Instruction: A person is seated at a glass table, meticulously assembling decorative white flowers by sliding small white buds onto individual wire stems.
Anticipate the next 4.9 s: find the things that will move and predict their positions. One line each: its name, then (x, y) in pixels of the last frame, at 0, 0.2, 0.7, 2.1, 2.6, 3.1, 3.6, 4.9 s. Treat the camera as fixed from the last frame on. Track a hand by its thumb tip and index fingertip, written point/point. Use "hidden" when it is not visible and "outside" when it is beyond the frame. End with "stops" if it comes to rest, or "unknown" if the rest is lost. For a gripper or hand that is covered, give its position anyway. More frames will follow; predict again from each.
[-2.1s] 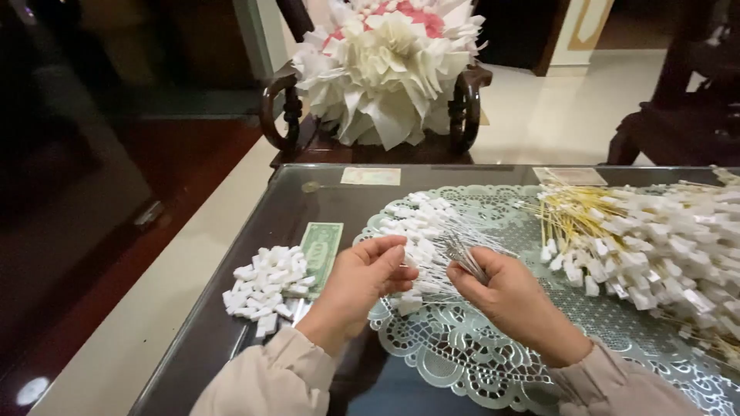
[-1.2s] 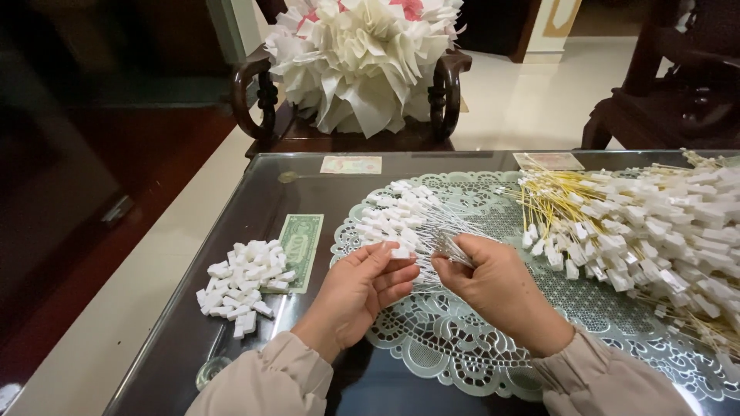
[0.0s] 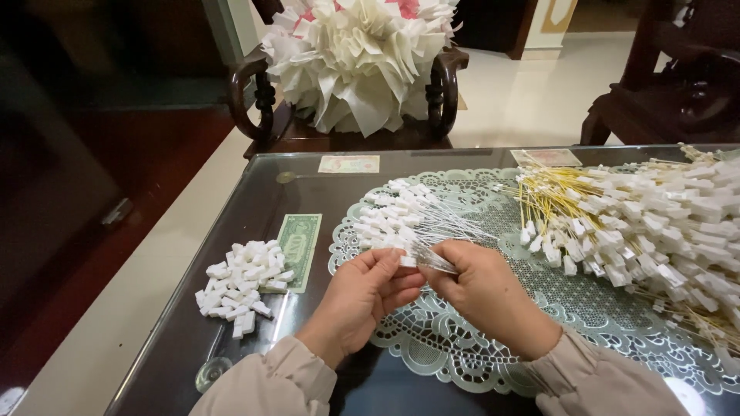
bundle of thin silver wire stems: (437, 260) (461, 234) (434, 258) (444, 252) (447, 253) (443, 256) (433, 263) (461, 222)
small white foam bud: (407, 261) (398, 246) hidden hidden hidden hidden hidden hidden
left hand: (401, 254)/(402, 262) (387, 243)/(392, 250) (416, 260)/(421, 251) (305, 281)/(308, 289) (406, 274)/(398, 254) (407, 282)/(401, 261) (413, 284)/(408, 265) (283, 328)/(284, 326)
right hand: (422, 271)/(437, 285) (445, 243)/(435, 256) (421, 276)/(418, 296) (423, 267)/(428, 284) (425, 269)/(435, 291) (435, 273)/(435, 281) (427, 278)/(425, 278) (455, 235)/(463, 260)

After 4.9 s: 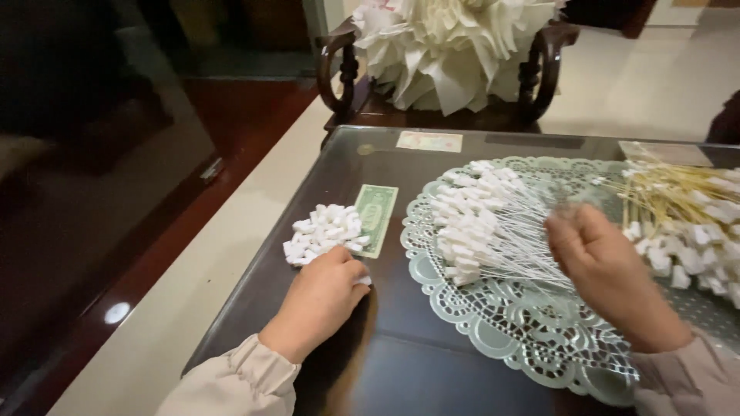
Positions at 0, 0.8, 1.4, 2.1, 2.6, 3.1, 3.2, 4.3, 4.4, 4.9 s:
bundle of thin silver wire stems: (562, 208) (532, 235) (537, 234) (538, 240) (537, 238) (526, 243) (525, 242) (528, 243) (525, 245) (520, 245)
left hand: (361, 285)/(362, 283) (495, 236)/(499, 242) (492, 236)/(493, 244) (471, 224)/(486, 234) (472, 223)/(485, 235) (482, 228)/(490, 240) (481, 228)/(490, 239) (482, 229)/(492, 242) stops
right hand: (552, 221)/(557, 248) (509, 249)/(533, 273) (512, 245)/(528, 265) (512, 249)/(512, 262) (513, 248)/(549, 271) (517, 259)/(509, 256) (514, 260)/(507, 256) (519, 263)/(508, 257) (518, 266)/(506, 259) (509, 257)/(503, 259)

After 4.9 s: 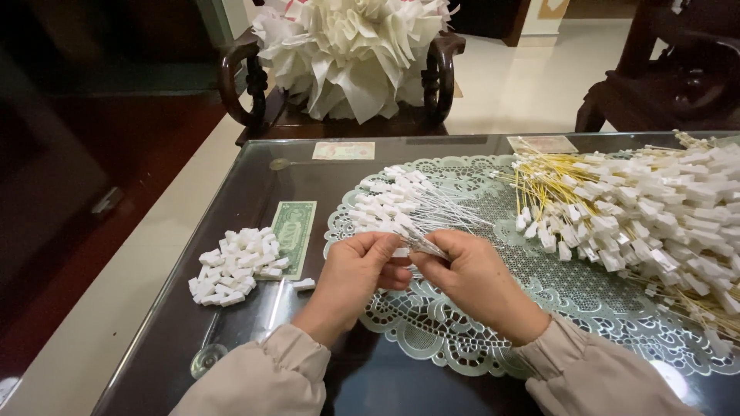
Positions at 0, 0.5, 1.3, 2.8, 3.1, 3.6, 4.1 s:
bundle of thin silver wire stems: (429, 246) (482, 195) (433, 239) (446, 236) (445, 235) (447, 234) (439, 238)
small white foam bud: (304, 283) hidden hidden (388, 241) (390, 244) (393, 238) (401, 244)
left hand: (396, 236)/(407, 246) (322, 266)/(325, 248) (404, 239)/(409, 243) (381, 240)/(385, 230) (381, 231)/(384, 231) (383, 235)/(385, 229) (394, 241)/(394, 238)
right hand: (421, 259)/(415, 261) (469, 204)/(462, 221) (421, 249)/(432, 273) (425, 253)/(424, 261) (423, 255)/(427, 262) (428, 247)/(451, 265) (421, 252)/(436, 265)

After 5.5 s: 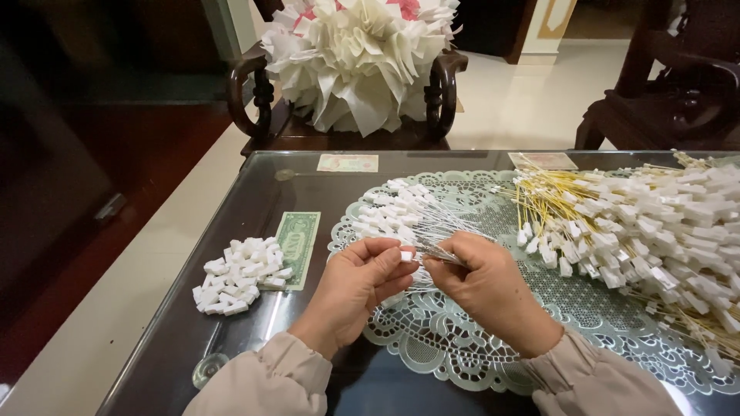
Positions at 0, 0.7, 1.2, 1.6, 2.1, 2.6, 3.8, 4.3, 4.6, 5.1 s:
bundle of thin silver wire stems: (439, 252) (434, 253) (523, 186) (556, 175) (678, 259) (594, 309) (419, 247) (438, 238) (431, 237) (424, 239)
small white foam bud: (406, 255) (409, 256) (358, 240) hidden hidden hidden hidden hidden hidden hidden
left hand: (399, 253)/(398, 249) (403, 253)/(402, 249) (367, 246)/(367, 231) (284, 276)/(278, 275) (324, 254)/(324, 243) (384, 237)/(400, 233) (390, 255)/(392, 263) (379, 246)/(388, 248) (384, 247)/(390, 250) (399, 261)/(414, 250)
right hand: (426, 266)/(436, 277) (423, 264)/(437, 283) (513, 199)/(495, 213) (540, 185)/(523, 198) (631, 263)/(614, 264) (577, 318)/(603, 337) (404, 262)/(406, 276) (418, 254)/(424, 270) (414, 252)/(420, 267) (410, 252)/(417, 266)

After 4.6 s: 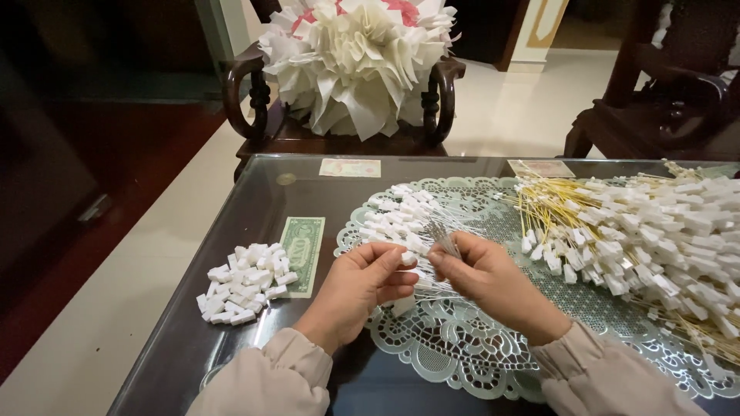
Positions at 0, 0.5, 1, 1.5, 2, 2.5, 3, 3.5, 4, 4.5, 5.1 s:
bundle of thin silver wire stems: (446, 244) (440, 245) (444, 249) (444, 250) (449, 249) (444, 249) (444, 255) (440, 258) (440, 246) (458, 224) (427, 265)
small white foam bud: (408, 258) (410, 264) (396, 245) (397, 247) (396, 247) (404, 250) (407, 254) (410, 259) (384, 246) hidden hidden
left hand: (400, 253)/(404, 256) (415, 267)/(428, 256) (392, 247)/(398, 236) (388, 244)/(387, 247) (387, 243)/(384, 247) (394, 248)/(393, 253) (398, 252)/(395, 252) (401, 254)/(398, 257) (386, 255)/(383, 237) (291, 274)/(297, 271) (404, 268)/(402, 275)
right hand: (430, 259)/(435, 274) (426, 258)/(434, 272) (424, 261)/(434, 276) (428, 264)/(433, 274) (434, 261)/(440, 270) (432, 261)/(444, 276) (428, 261)/(448, 280) (426, 263)/(444, 282) (435, 257)/(427, 262) (453, 233)/(443, 251) (414, 272)/(438, 293)

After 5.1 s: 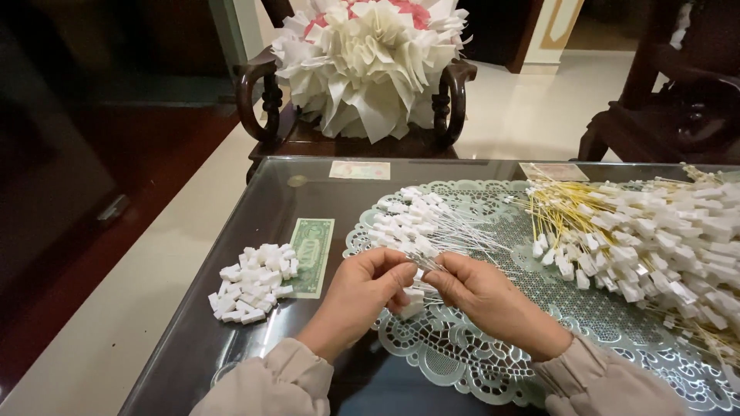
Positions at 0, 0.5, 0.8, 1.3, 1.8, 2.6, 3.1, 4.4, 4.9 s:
bundle of thin silver wire stems: (437, 267) (448, 258) (448, 263) (447, 260) (438, 266) (455, 233) (453, 241) (459, 257) (466, 254)
small white foam bud: (417, 275) (406, 273) (397, 264) (403, 262) (412, 268) hidden hidden hidden hidden
left hand: (415, 270)/(412, 277) (410, 261)/(414, 271) (394, 257)/(395, 251) (394, 252)/(397, 257) (405, 258)/(401, 266) (286, 290)/(285, 282) (376, 268)/(383, 255) (406, 265)/(412, 259) (403, 268)/(406, 257)
right hand: (424, 274)/(448, 295) (430, 269)/(437, 285) (430, 270)/(463, 286) (432, 273)/(455, 290) (430, 275)/(450, 292) (455, 250)/(447, 258) (448, 255)/(456, 274) (439, 265)/(468, 284) (452, 267)/(445, 269)

